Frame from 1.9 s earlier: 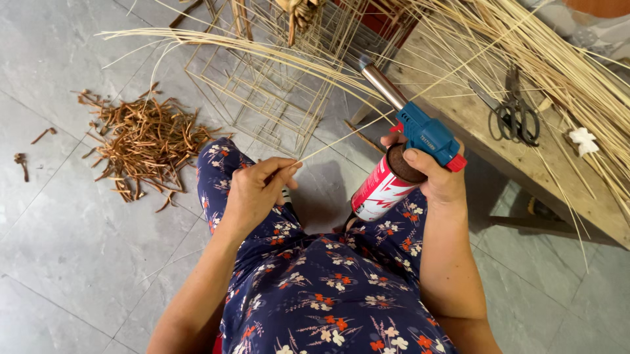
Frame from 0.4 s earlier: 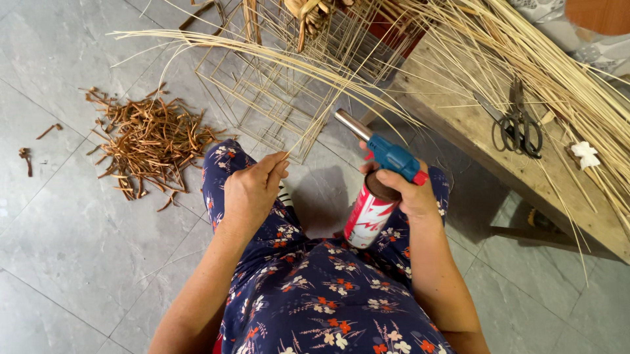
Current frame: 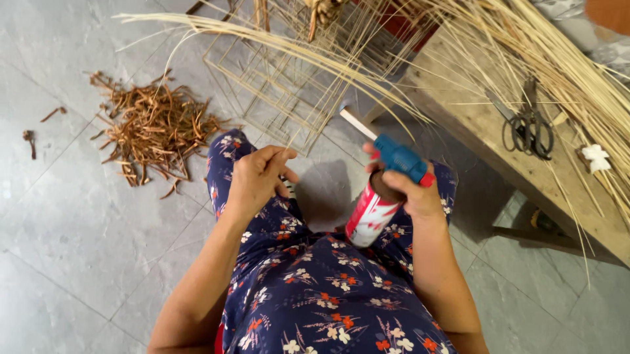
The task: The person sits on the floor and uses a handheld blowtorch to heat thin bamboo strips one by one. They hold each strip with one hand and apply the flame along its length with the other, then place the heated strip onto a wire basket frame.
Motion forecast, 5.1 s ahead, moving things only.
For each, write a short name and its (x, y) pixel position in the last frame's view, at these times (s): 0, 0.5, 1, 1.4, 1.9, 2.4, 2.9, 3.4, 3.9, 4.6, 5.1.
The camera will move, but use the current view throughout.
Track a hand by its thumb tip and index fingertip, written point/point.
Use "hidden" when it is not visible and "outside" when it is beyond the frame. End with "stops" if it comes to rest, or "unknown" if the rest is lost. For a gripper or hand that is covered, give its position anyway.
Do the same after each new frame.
blue blowtorch with red gas canister: (386, 185) (376, 191) (396, 171) (391, 174) (396, 166) (400, 154) (412, 163) (422, 168) (444, 153) (442, 152) (433, 155)
thin bamboo strip: (307, 136) (312, 134) (325, 126) (332, 119) (341, 124) (339, 149) (287, 128) (355, 106) outside hidden hidden
left hand: (286, 153)/(294, 155) (296, 156)/(304, 157) (288, 171)/(296, 171) (280, 179)/(289, 179) (272, 201)/(282, 201) (226, 231)/(237, 235) (109, 180)/(139, 151) (373, 110)/(390, 109) outside outside (302, 65)/(308, 62)
right hand: (389, 178)/(379, 150) (377, 185)/(367, 155) (401, 160)/(398, 130) (394, 165)/(389, 135) (406, 156)/(394, 125) (409, 143)/(395, 115) (425, 155)/(413, 117) (433, 163)/(426, 132) (458, 146)/(438, 120) (457, 143)/(443, 119) (446, 146)/(433, 121)

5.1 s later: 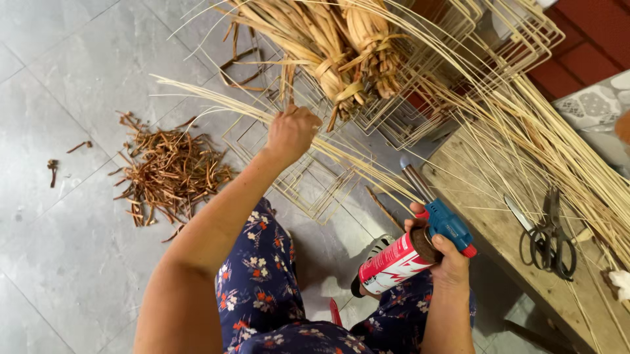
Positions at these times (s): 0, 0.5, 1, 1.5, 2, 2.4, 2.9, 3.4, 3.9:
blue blowtorch with red gas canister: (423, 243) (420, 244) (419, 241) (411, 250) (383, 249) (382, 266) (442, 297) (441, 294) (437, 307)
thin bamboo strip: (315, 112) (287, 91) (302, 65) (333, 139) (328, 230) (358, 227) (345, 201) (356, 201) (336, 197)
left hand: (306, 128)/(312, 126) (270, 109)/(277, 111) (286, 86)/(293, 87) (289, 146)/(285, 143) (266, 265)/(271, 253) (345, 236)/(352, 227) (293, 223)/(300, 219) (314, 224)/(324, 216) (295, 219)/(302, 212)
right hand: (436, 238)/(427, 206) (435, 238)/(424, 207) (432, 235)/(424, 203) (427, 249)/(410, 210) (391, 244)/(384, 209) (391, 267)/(382, 225) (454, 297)/(454, 256) (453, 286)/(452, 251) (443, 303)/(444, 260)

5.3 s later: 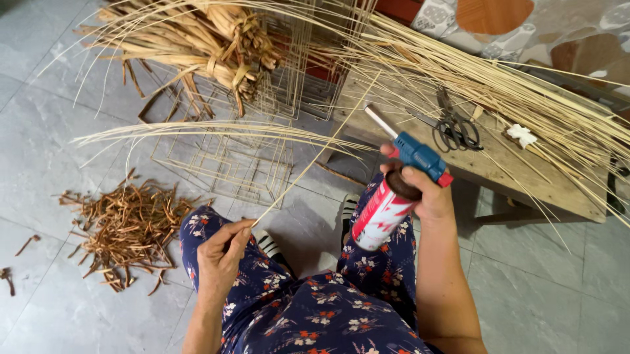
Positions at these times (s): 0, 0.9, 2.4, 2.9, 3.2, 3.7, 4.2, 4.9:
blue blowtorch with red gas canister: (401, 183) (374, 227) (393, 206) (415, 175) (390, 207) (380, 219) (375, 220) (367, 226)
thin bamboo strip: (281, 197) (278, 195) (279, 194) (280, 195) (278, 193) (277, 189) (275, 184) (276, 180)
left hand: (246, 232)/(251, 222) (253, 221)/(258, 212) (254, 217)/(260, 209) (255, 218)/(261, 210) (256, 215)/(262, 207) (261, 205)/(261, 198) (261, 199)/(259, 193) (262, 194)/(258, 190)
right hand: (408, 172)/(401, 142) (376, 223)/(360, 191) (399, 198)/(388, 166) (425, 160)/(417, 140) (395, 200)/(383, 167) (383, 211)/(371, 181) (377, 213)/(365, 183) (370, 221)/(355, 191)

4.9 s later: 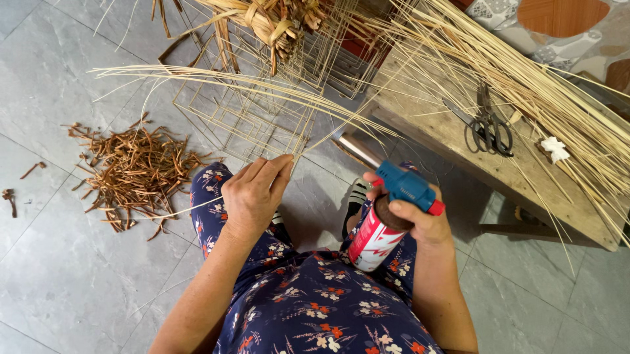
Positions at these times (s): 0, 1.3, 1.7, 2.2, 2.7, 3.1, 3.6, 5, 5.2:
blue blowtorch with red gas canister: (391, 212) (397, 209) (401, 203) (396, 198) (365, 197) (390, 190) (410, 182) (390, 205) (393, 199)
thin bamboo strip: (306, 149) (308, 151) (308, 150) (309, 154) (321, 158) (322, 159) (314, 151) (309, 158) (309, 157)
left hand: (289, 162)/(286, 157) (295, 164)/(293, 156) (296, 162)/(293, 155) (299, 165)/(297, 155) (311, 171)/(311, 164) (313, 170)/(311, 162) (301, 166)/(306, 154) (295, 172)/(299, 162) (294, 172)/(298, 163)
right hand: (395, 208)/(383, 175) (403, 202)/(395, 168) (410, 194)/(404, 164) (404, 188)/(397, 158) (374, 199)/(357, 168) (402, 189)/(388, 153) (422, 176)/(411, 138) (392, 197)/(385, 168) (396, 191)/(392, 161)

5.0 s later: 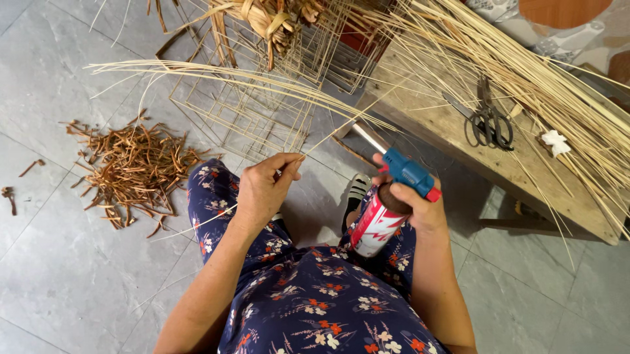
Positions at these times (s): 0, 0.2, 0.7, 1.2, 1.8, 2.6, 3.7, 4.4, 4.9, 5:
blue blowtorch with red gas canister: (393, 198) (396, 191) (401, 190) (407, 158) (380, 204) (397, 182) (386, 193) (378, 193) (373, 166) (373, 163)
thin bamboo strip: (311, 149) (311, 149) (318, 151) (322, 159) (308, 146) (311, 147) (305, 147) (305, 148) (324, 160) (324, 160)
left hand: (296, 164)/(300, 154) (295, 164)/(300, 155) (305, 162)/(309, 154) (306, 170)/(309, 163) (296, 159)/(297, 157) (297, 160)/(298, 157) (295, 159)/(297, 157) (296, 160)/(297, 158) (313, 170)/(316, 165) (311, 170)/(314, 162)
right hand: (395, 189)/(389, 159) (399, 183)/(395, 153) (411, 183)/(404, 150) (418, 146)/(410, 121) (379, 199)/(371, 167) (403, 170)/(397, 147) (388, 185)/(378, 161) (378, 183)/(370, 161) (379, 157)/(365, 126) (378, 152)/(366, 120)

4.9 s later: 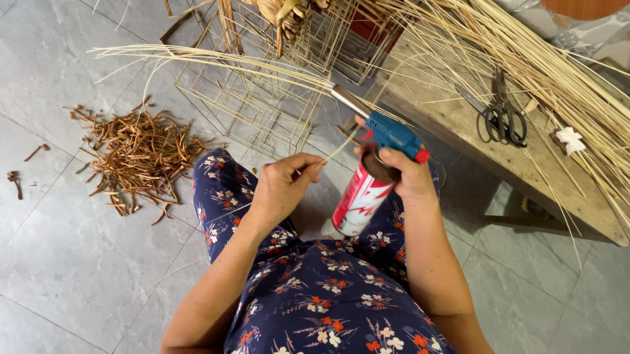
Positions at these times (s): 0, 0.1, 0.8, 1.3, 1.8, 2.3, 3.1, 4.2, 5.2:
blue blowtorch with red gas canister: (379, 164) (379, 161) (372, 204) (377, 191) (357, 166) (370, 187) (374, 167) (356, 146) (355, 172)
thin bamboo strip: (330, 156) (329, 156) (304, 143) (302, 146) (320, 151) (292, 142) (294, 140) (306, 164) (321, 146)
left hand: (318, 167)/(321, 161) (316, 166)/(320, 158) (291, 159)/(293, 152) (290, 161)/(293, 155) (308, 166)/(311, 156) (280, 155)/(282, 151) (272, 167)/(275, 160) (250, 221)/(256, 212) (304, 171)/(305, 161)
right hand: (386, 155)/(373, 123) (385, 150)/(374, 116) (369, 199)/(358, 172) (378, 183)/(367, 154) (360, 157)/(348, 130) (371, 181)/(359, 156) (379, 157)/(370, 131) (359, 129)/(344, 108) (353, 166)/(342, 135)

